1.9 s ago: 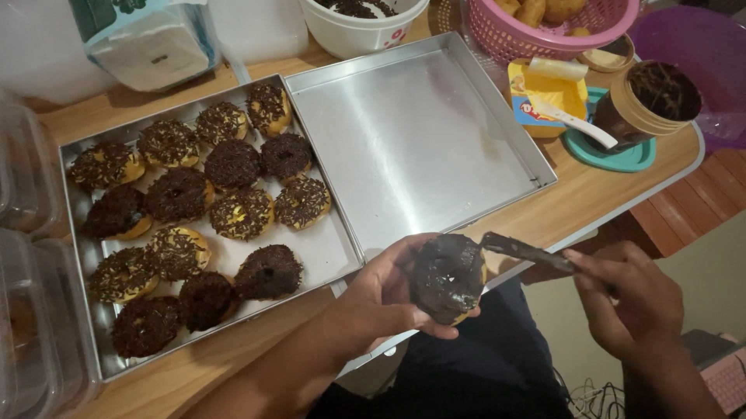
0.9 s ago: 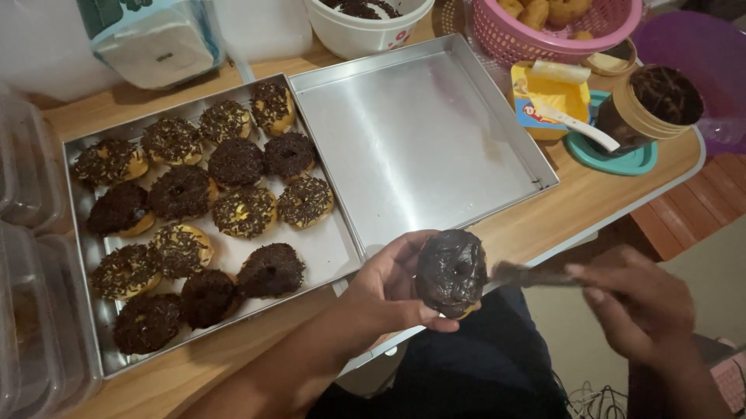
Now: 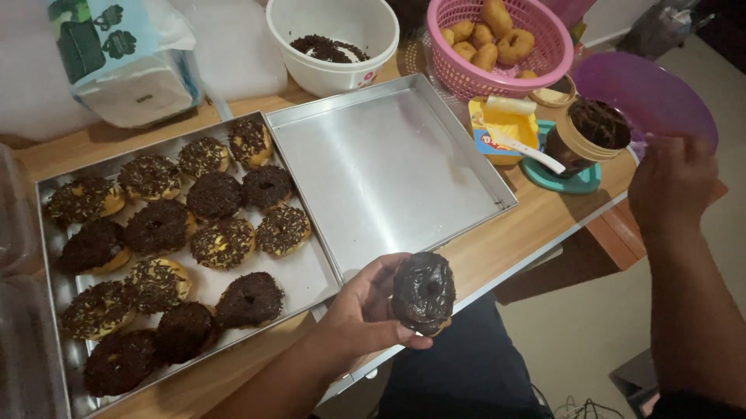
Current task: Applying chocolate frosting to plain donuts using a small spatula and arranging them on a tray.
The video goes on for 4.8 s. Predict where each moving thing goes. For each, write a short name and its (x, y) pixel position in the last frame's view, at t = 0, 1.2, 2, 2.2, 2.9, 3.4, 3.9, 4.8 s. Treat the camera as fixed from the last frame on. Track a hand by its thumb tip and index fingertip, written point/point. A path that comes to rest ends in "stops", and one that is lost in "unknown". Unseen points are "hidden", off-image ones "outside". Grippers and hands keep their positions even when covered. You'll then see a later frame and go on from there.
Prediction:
chocolate-frosted donut: (423, 293) (425, 285) (459, 259) (481, 199) (321, 30) (320, 41) (319, 51) (332, 49)
small frosting spatula: (635, 137) (598, 126) (598, 126) (598, 126) hidden hidden hidden hidden
left hand: (416, 334)/(420, 267) (410, 319)/(426, 264) (413, 314)/(436, 274) (411, 304)/(428, 268) (363, 263)/(422, 292) (356, 252)/(413, 283) (351, 249)/(410, 283) (359, 245)/(415, 284)
right hand: (663, 151)/(655, 144) (558, 260)/(570, 224) (491, 280)/(452, 232) (513, 208)/(475, 178) (321, 25)/(327, 5) (295, 53)/(299, 65) (335, 59)/(326, 69) (337, 53)/(335, 60)

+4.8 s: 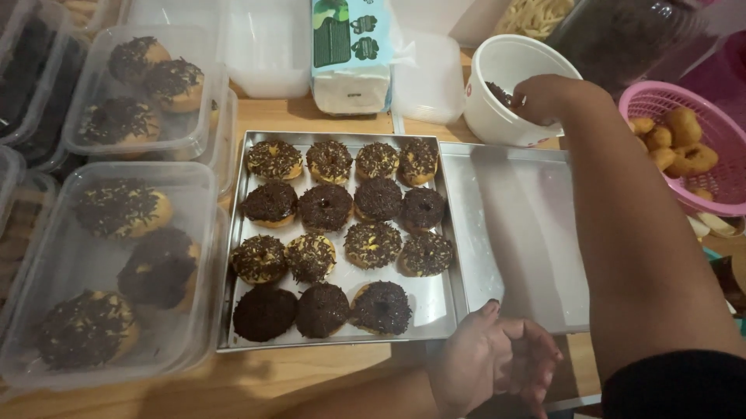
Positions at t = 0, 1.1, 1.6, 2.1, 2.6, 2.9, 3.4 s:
chocolate-frosted donut: (519, 101) (588, 61) (591, 108) (446, 288) (427, 294) (431, 295) (422, 320)
left hand: (499, 296)/(553, 361) (500, 299)/(554, 363) (522, 326)/(570, 395) (563, 412)/outside stops
right hand: (524, 108)/(512, 111) (617, 52)/(566, 57) (620, 109)/(581, 92) (463, 314)/(468, 260) (447, 321)/(450, 269) (460, 322)/(456, 269) (460, 322)/(454, 271)

